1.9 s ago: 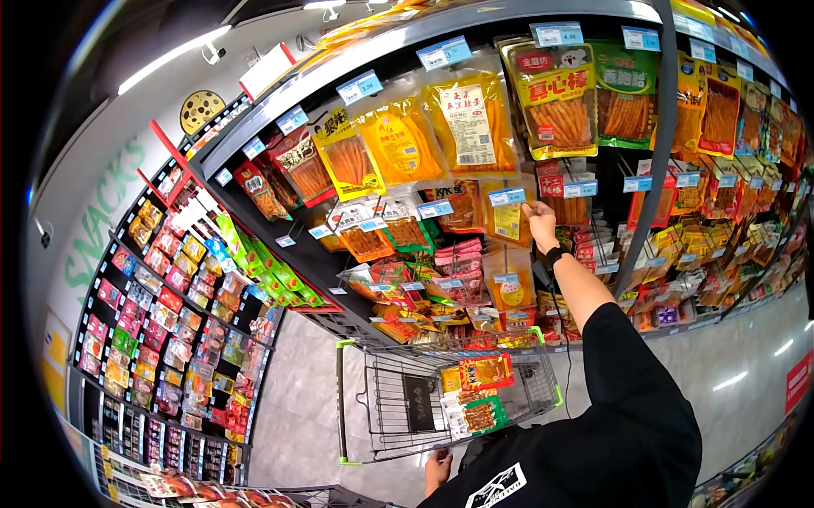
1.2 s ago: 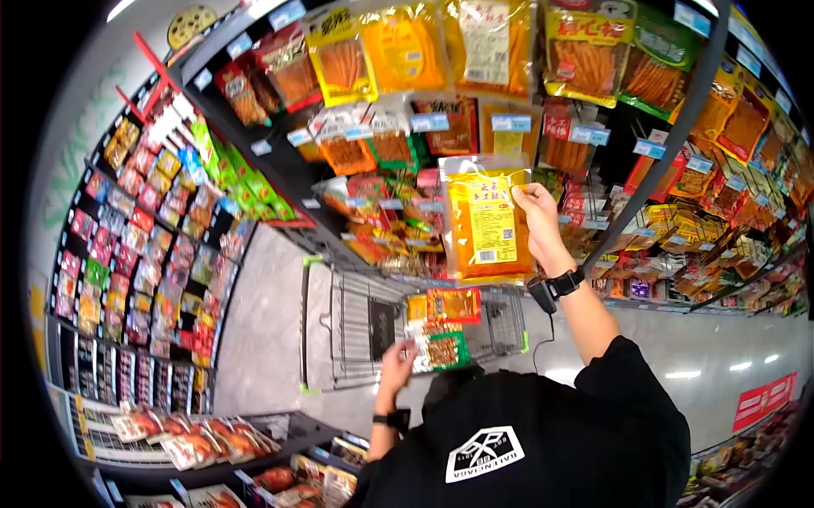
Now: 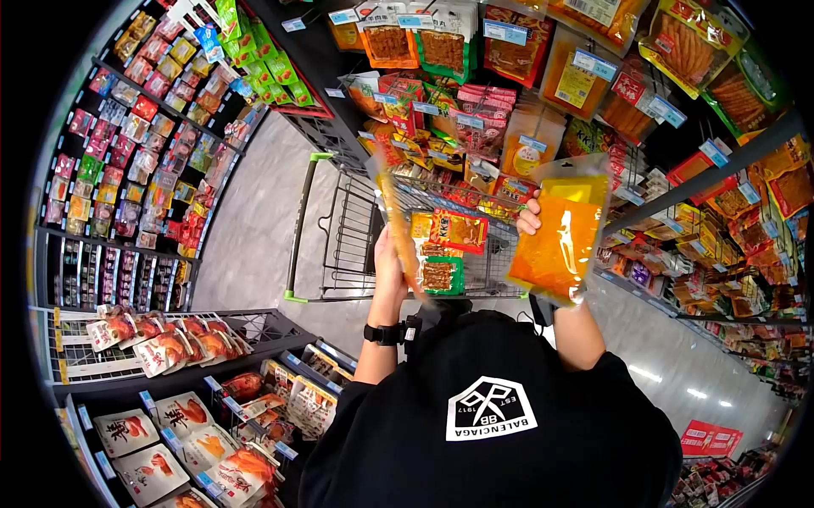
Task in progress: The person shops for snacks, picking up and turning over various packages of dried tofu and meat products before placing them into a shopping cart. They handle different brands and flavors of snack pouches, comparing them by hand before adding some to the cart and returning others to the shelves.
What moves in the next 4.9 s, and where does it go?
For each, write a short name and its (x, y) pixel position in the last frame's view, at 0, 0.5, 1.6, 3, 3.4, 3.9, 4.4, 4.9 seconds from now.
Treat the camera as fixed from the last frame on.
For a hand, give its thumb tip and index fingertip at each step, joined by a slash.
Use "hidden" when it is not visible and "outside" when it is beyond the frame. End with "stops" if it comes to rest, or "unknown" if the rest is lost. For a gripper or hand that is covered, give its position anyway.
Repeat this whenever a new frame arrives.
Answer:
shopping cart with green trim: (375, 241) (375, 241) (375, 241) (375, 241) (413, 246) stops
clear tofu pouch with yellow label: (398, 229) (486, 234) (452, 257) (450, 266) stops
clear tofu pouch with yellow label: (561, 235) (515, 227) hidden hidden hidden hidden hidden hidden
spicy stick pouch with red and white label: (635, 104) (635, 104) (635, 104) (635, 104) (635, 104) (630, 106) (637, 110) (656, 147)
left hand: (392, 224)/(409, 225) (445, 235)/(451, 233) (455, 260)/(451, 262) (512, 347)/(513, 331) (506, 305)/(499, 289) (509, 315)/(494, 303) (555, 315)/(542, 307) (563, 305)/(551, 296)
right hand: (561, 201)/(538, 188) (529, 210)/(522, 215) (558, 345)/(562, 339) (585, 350)/(587, 345) (608, 225)/(618, 211) (634, 114)/(652, 110) (636, 115)/(641, 105) (664, 151)/(656, 140)

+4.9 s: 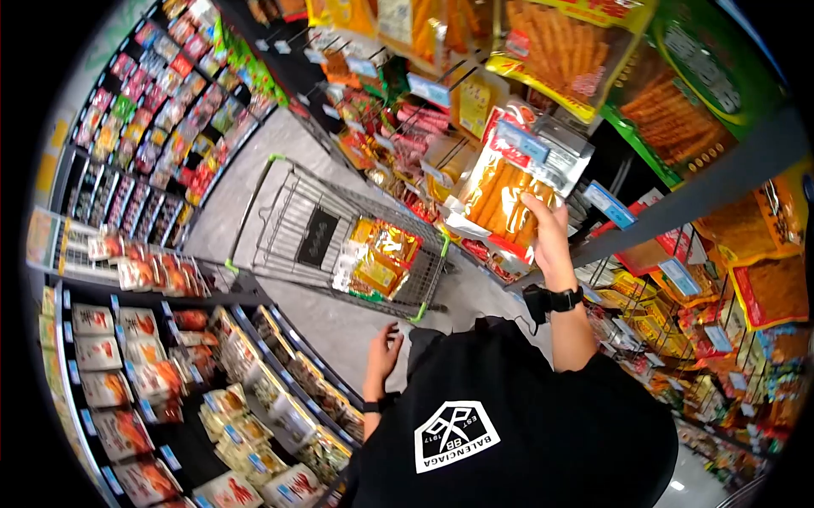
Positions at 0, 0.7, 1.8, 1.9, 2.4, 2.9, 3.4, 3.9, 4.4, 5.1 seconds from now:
shopping cart with green trim: (341, 244) (341, 244) (341, 244) (341, 244) (341, 244) (341, 244) (337, 250) (341, 253) (346, 256) (346, 263)
spicy stick pouch with red and white label: (515, 188) (479, 224) (378, 213) (368, 222) (326, 230) (336, 234) (348, 261) (359, 275) (430, 312) (430, 312)
spicy stick pouch with red and white label: hidden (437, 187) (239, 300) (235, 299) (296, 254) (324, 235) (339, 273) (350, 285) hidden hidden
left hand: (402, 334)/(396, 322) (412, 248)/(421, 232) (247, 299)/(258, 281) (242, 298)/(254, 283) (281, 263)/(294, 254) (318, 242)/(337, 238) (311, 279)/(303, 289) (319, 290)/(316, 293) (327, 300)/(324, 304) (349, 313)/(341, 303)
right hand: (526, 193)/(530, 180) (502, 234)/(499, 212) (389, 206)/(368, 206) (374, 216)/(350, 213) (336, 223)/(330, 225) (343, 235)/(350, 223) (352, 264)/(352, 254) (369, 274)/(372, 264) (423, 297)/(424, 291) (461, 431)/(467, 428)

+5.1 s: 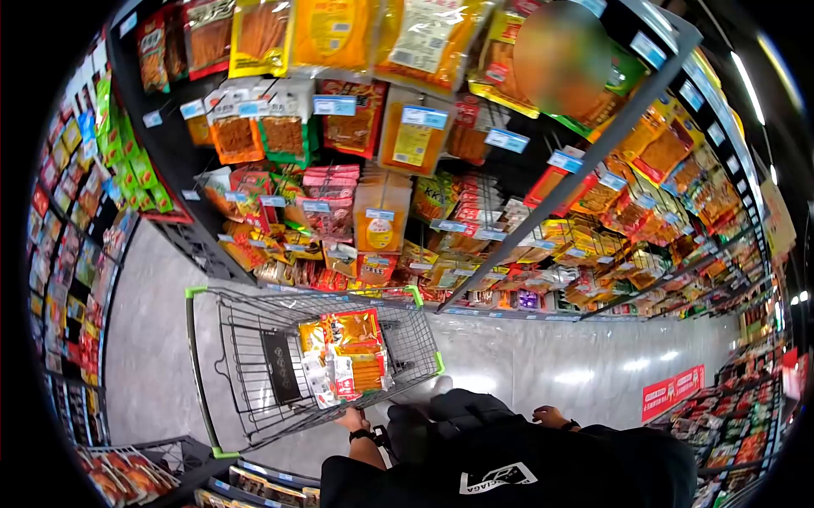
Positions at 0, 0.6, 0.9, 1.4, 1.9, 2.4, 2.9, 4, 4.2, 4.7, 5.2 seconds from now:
shopping cart with green trim: (315, 358) (350, 373) (371, 386) (395, 399) (410, 339) stops
red and white tofu sheet pouch: (560, 184) (560, 184) (560, 184) (560, 184) (560, 184) (560, 184) (560, 184) (554, 183) (571, 202) (563, 302) (505, 344)
left hand: (354, 403)/(336, 401) (407, 412)/(407, 414) (428, 432)/(422, 435) (403, 476)/(396, 473) (410, 468)/(403, 465) (386, 444)/(382, 443) (380, 415)/(375, 414) (500, 434)/(489, 435) (502, 416)/(492, 415) (597, 322)/(587, 314) (520, 345)/(512, 339)
right hand: (532, 413)/(531, 409) (571, 431)/(569, 427) (573, 441)/(570, 440) (577, 423)/(573, 419) (573, 432)/(568, 431) (571, 417)/(567, 416) (575, 351)/(573, 346) (595, 195)/(590, 196) (616, 205)/(613, 210) (603, 278)/(600, 280) (599, 319)/(594, 316)

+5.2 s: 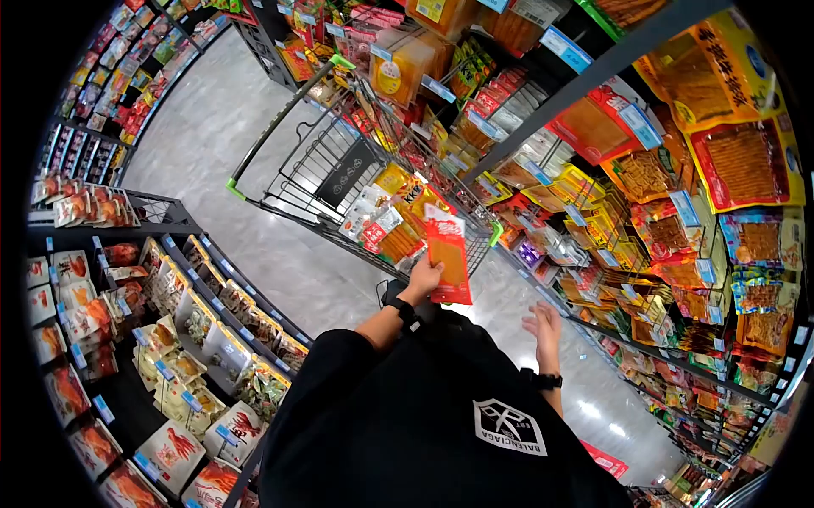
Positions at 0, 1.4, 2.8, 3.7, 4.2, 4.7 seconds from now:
red and white tofu sheet pouch: (446, 257) (428, 210) stops
orange snack pouch with green logo: (642, 175) (642, 175) (639, 178) (605, 260) (517, 303) (424, 294)
orange snack pouch with green logo: hidden hidden hidden hidden (573, 281) (542, 296)
left hand: (442, 258)/(440, 248) (372, 267)/(371, 263) (422, 330)/(415, 321) (540, 289)/(539, 270) (524, 322)/(525, 298) (420, 316)/(418, 290)
right hand: (538, 306)/(539, 299) (583, 270)/(587, 262) (636, 213)/(629, 207) (626, 308)/(628, 291) (546, 362)/(550, 341) (565, 306)/(560, 287)

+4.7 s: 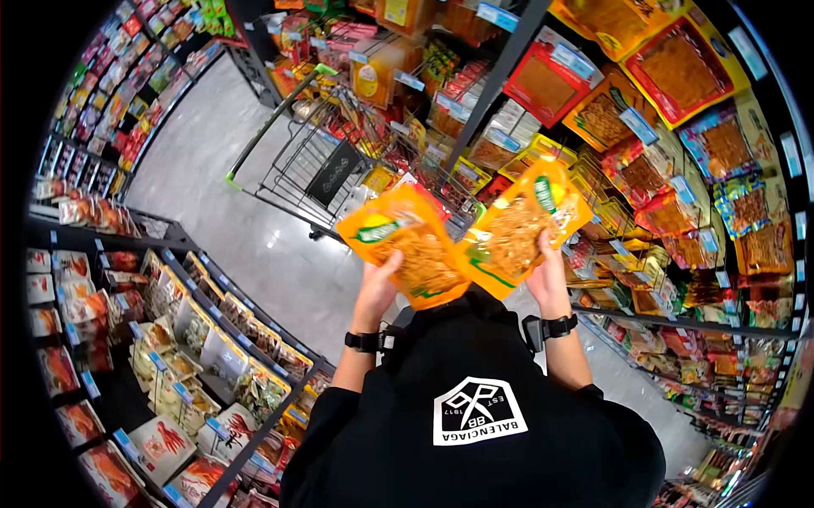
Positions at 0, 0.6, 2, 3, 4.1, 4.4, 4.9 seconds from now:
orange snack pouch with green logo: (407, 248) (376, 244) (384, 212) stops
orange snack pouch with green logo: (521, 231) (434, 222) (402, 242) stops
cream and pink tiger snack pouch: (639, 173) (639, 173) (639, 173) (639, 173) (643, 172) (654, 189) (650, 252)
left hand: (400, 249)/(398, 230) (369, 229)/(375, 230) (400, 287)/(397, 287) (400, 307)/(399, 305) (444, 347)/(440, 345) (478, 327)/(473, 325) (618, 269)/(624, 257)
right hand: (543, 230)/(536, 216) (445, 203)/(441, 199) (432, 223)/(427, 214) (537, 318)/(535, 318) (633, 204)/(630, 206) (645, 225)/(643, 225) (652, 296)/(652, 286)

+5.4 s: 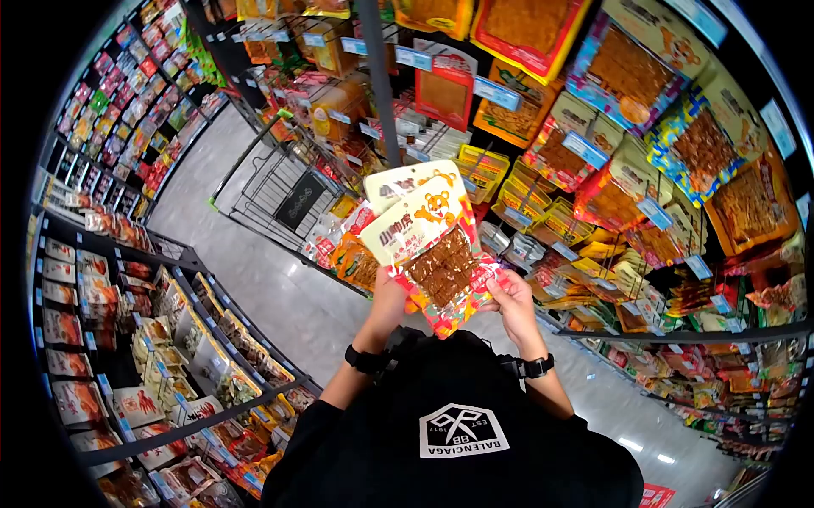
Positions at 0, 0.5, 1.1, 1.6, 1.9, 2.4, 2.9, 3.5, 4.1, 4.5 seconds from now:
shopping cart with green trim: (309, 210) (309, 210) (309, 210) (309, 210) (309, 210) (309, 210) (309, 210) (307, 211) (327, 216) (322, 235)
cream and pink tiger snack pouch: (435, 260) (477, 194) (346, 227) (357, 215) (381, 231) (388, 233) stops
cream and pink tiger snack pouch: (413, 190) (249, 241) (289, 230) (317, 221) hidden hidden hidden hidden hidden hidden
left hand: (408, 258)/(410, 246) (247, 263)/(257, 244) (300, 239)/(305, 231) (334, 223)/(335, 222) (344, 262)/(342, 264) (344, 311)/(344, 314) (319, 287)/(319, 288) (242, 217)/(236, 209) (240, 222)/(236, 205) (248, 255)/(238, 237)
right hand: (492, 278)/(488, 274) (469, 226)/(472, 207) (368, 230)/(369, 223) (362, 209)/(361, 209) (384, 218)/(385, 219) (387, 222)/(390, 229) (381, 228)/(384, 228) (445, 374)/(450, 372) (416, 414)/(425, 414) (409, 413)/(416, 411)

